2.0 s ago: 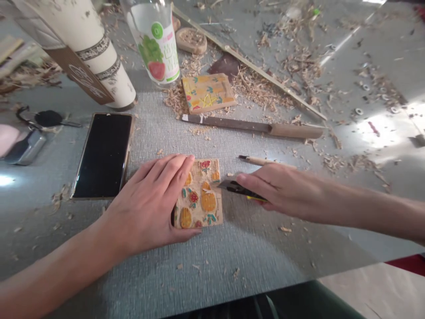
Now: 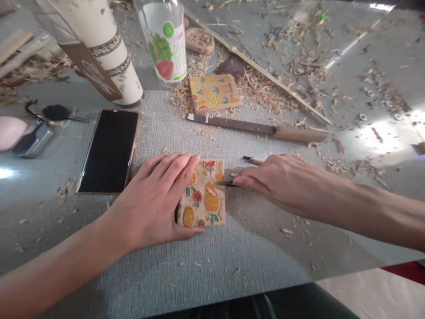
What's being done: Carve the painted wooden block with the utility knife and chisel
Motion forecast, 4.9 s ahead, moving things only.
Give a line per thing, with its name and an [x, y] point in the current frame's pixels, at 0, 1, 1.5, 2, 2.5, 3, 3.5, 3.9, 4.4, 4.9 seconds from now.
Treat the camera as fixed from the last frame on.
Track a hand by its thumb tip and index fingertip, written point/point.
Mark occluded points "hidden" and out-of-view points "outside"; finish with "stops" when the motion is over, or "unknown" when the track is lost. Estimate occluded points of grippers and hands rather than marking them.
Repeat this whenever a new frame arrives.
yellow and black utility knife: [230, 183] [237, 185] [248, 196] [248, 187] [234, 184] [252, 184] [239, 189] [234, 185] [250, 181] [236, 181]
right hand: [232, 176]/[251, 193] [239, 175]/[262, 197] [233, 179]/[267, 209] [241, 174]/[268, 203] [234, 176]/[254, 196] [239, 179]/[257, 193] [228, 177]/[261, 197] [231, 176]/[257, 196] [242, 171]/[283, 192] [239, 175]/[257, 192]

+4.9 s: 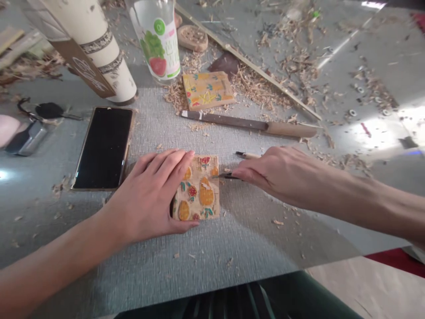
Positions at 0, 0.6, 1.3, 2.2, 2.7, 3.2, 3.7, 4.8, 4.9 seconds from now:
yellow and black utility knife: [229, 175] [228, 177] [232, 178] [230, 178] [230, 179] [228, 179] [260, 199] [266, 207] [267, 208]
right hand: [231, 169]/[249, 185] [230, 171]/[250, 187] [224, 168]/[254, 188] [226, 166]/[253, 190] [230, 172]/[248, 191] [230, 173]/[251, 191] [230, 178]/[250, 202] unknown

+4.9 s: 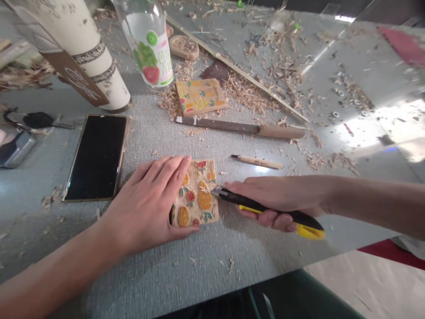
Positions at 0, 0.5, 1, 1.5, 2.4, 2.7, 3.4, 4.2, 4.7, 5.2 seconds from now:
yellow and black utility knife: [263, 209] [240, 186] [236, 189] [235, 189] [235, 188] [232, 187] [231, 186] [232, 187] [235, 190] [226, 189]
left hand: [202, 225]/[188, 159] [198, 224]/[187, 160] [196, 221]/[191, 159] [194, 219]/[192, 160] [197, 219]/[191, 162] [197, 219]/[190, 161] [201, 221]/[186, 160] [196, 225]/[185, 163] stops
right hand: [219, 181]/[251, 210] [235, 189]/[250, 191] [231, 193]/[247, 189] [229, 190]/[243, 187] [228, 192]/[244, 187] [223, 191]/[240, 185] [223, 189]/[240, 186] [224, 193]/[240, 188] [232, 197]/[246, 194] [231, 187]/[246, 196]

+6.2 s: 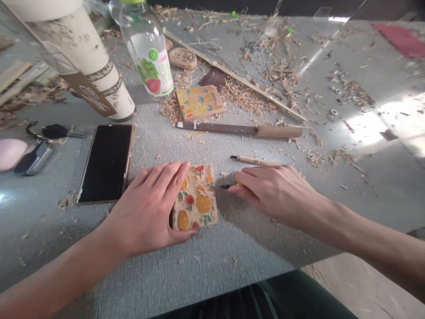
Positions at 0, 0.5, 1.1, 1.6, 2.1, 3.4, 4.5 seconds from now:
yellow and black utility knife: [231, 186] [236, 182] [233, 182] [229, 181] [229, 181] [242, 186] [224, 184]
right hand: [231, 188]/[245, 193] [232, 183]/[247, 187] [229, 182]/[247, 186] [229, 178]/[250, 185] [228, 179]/[247, 184] [222, 176]/[254, 193] [223, 177]/[248, 193]

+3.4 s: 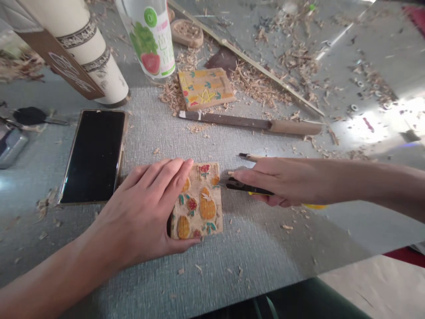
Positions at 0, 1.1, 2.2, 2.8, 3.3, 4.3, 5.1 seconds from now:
wooden block painted with orange fruit and red flowers: [197, 201] [197, 202] [185, 193] [186, 192] [186, 192] [187, 192] [188, 196]
yellow and black utility knife: [254, 190] [231, 185] [251, 182] [238, 187] [234, 186] [261, 208] [237, 196]
left hand: [198, 230]/[191, 163] [198, 230]/[191, 163] [168, 218]/[197, 171] [183, 222]/[187, 161] [180, 221]/[186, 161] [187, 220]/[185, 160] [199, 229]/[181, 166]
right hand: [231, 177]/[266, 197] [232, 178]/[259, 197] [242, 184]/[262, 189] [229, 192]/[249, 191] [224, 188]/[247, 191] [229, 178]/[265, 209] [229, 200]/[249, 204]

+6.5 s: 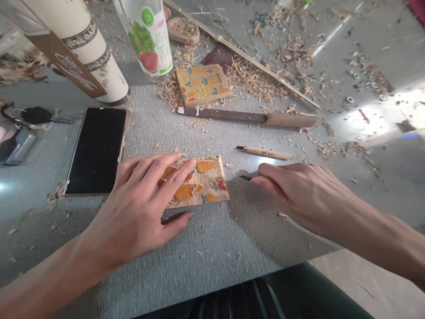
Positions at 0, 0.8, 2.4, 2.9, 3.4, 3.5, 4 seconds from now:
wooden block painted with orange fruit and red flowers: [196, 183] [186, 169] [199, 177] stops
yellow and black utility knife: [247, 178] [247, 191] [247, 194] [244, 194] [244, 189] [243, 191] [239, 203]
left hand: [185, 204]/[192, 165] [168, 186]/[184, 155] [191, 200]/[193, 167] [188, 195]/[194, 167] [187, 190]/[194, 168] [188, 190]/[194, 168] [192, 193]/[193, 169]
right hand: [252, 178]/[273, 192] [250, 189]/[269, 205] [243, 196]/[248, 202] [239, 196]/[251, 206] [238, 189]/[261, 198] [240, 191]/[255, 202] [244, 205]/[246, 214]

